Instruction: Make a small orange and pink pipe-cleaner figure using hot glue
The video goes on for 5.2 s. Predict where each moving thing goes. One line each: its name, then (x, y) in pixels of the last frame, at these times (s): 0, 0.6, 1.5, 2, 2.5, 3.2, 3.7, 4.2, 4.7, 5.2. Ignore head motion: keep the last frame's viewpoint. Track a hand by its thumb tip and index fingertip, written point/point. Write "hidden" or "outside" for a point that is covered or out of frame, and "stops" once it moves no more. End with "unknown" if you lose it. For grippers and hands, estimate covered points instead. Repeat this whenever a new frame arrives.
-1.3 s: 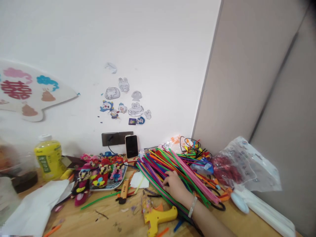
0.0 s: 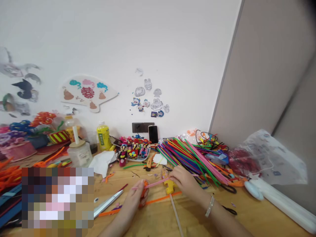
pink pipe cleaner: (154, 184) (154, 183) (151, 170) (148, 179) (140, 177) (131, 177) (131, 176) (126, 179) (125, 184) (124, 180)
orange pipe-cleaner figure piece: (144, 190) (146, 198) hidden hidden hidden (129, 185) (131, 185) (136, 187) (138, 190) (140, 193)
right hand: (171, 177)/(169, 179) (172, 167)/(172, 170) (190, 155)/(188, 155) (183, 161)/(178, 164) (178, 174)/(176, 176) (166, 180)/(169, 180) (169, 179)/(166, 180) (158, 189)/(158, 188) (156, 196)/(158, 197) (156, 198)/(156, 201)

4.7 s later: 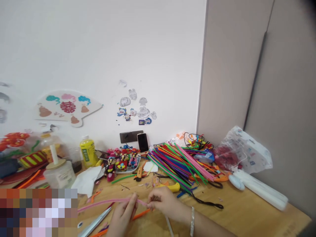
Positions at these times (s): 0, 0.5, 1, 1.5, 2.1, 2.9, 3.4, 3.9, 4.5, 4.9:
pink pipe cleaner: (112, 201) (110, 196) (112, 197) (112, 203) (102, 190) (110, 190) (111, 191) (132, 182) (136, 186) (121, 188)
orange pipe-cleaner figure piece: (126, 204) (128, 206) (131, 209) (130, 215) hidden hidden (135, 219) stops
left hand: (139, 195)/(134, 211) (139, 192)/(134, 214) (137, 191)/(135, 211) (136, 192)/(137, 207) (141, 193)/(136, 216) (144, 196)/(139, 218) (140, 194)/(139, 214) (145, 199)/(142, 218) (149, 204)/(144, 222) (142, 197)/(141, 219)
right hand: (146, 207)/(148, 208) (146, 209)/(146, 212) (146, 200)/(149, 198) (144, 200)/(147, 198) (149, 210)/(150, 217) (151, 214)/(156, 220) (145, 204)/(149, 217) (147, 219)/(155, 223) (149, 221)/(156, 225) (144, 210)/(148, 219)

